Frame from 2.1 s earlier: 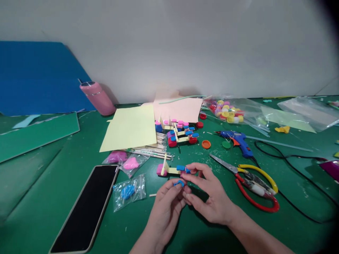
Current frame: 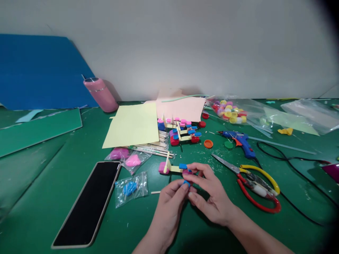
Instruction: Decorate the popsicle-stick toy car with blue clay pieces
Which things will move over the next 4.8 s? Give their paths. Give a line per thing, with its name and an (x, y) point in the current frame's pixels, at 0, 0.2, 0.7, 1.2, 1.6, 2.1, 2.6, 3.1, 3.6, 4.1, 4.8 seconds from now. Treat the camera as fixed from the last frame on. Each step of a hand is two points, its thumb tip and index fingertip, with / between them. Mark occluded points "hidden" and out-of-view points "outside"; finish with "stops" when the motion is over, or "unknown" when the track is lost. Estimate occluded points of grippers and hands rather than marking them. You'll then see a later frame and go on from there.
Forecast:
small blue clay piece: (186, 183) (188, 184) (187, 186) (186, 186) (184, 184) (184, 183) (189, 193) (190, 183) (186, 190) (187, 193) (192, 202)
left hand: (189, 185)/(193, 184) (190, 187)/(195, 186) (188, 184)/(192, 186) (187, 184)/(191, 188) (186, 182)/(190, 187) (185, 183)/(188, 189) (190, 190)/(193, 193) (185, 182)/(193, 184) (185, 180)/(192, 188) (186, 179)/(193, 197) (192, 201)/(198, 197)
right hand: (191, 195)/(183, 178) (193, 192)/(184, 179) (192, 194)/(183, 180) (192, 197)/(182, 177) (193, 197)/(183, 177) (193, 198)/(184, 179) (190, 199)/(183, 188) (191, 190)/(187, 178) (192, 200)/(185, 177) (191, 196)/(185, 186) (194, 210)/(186, 195)

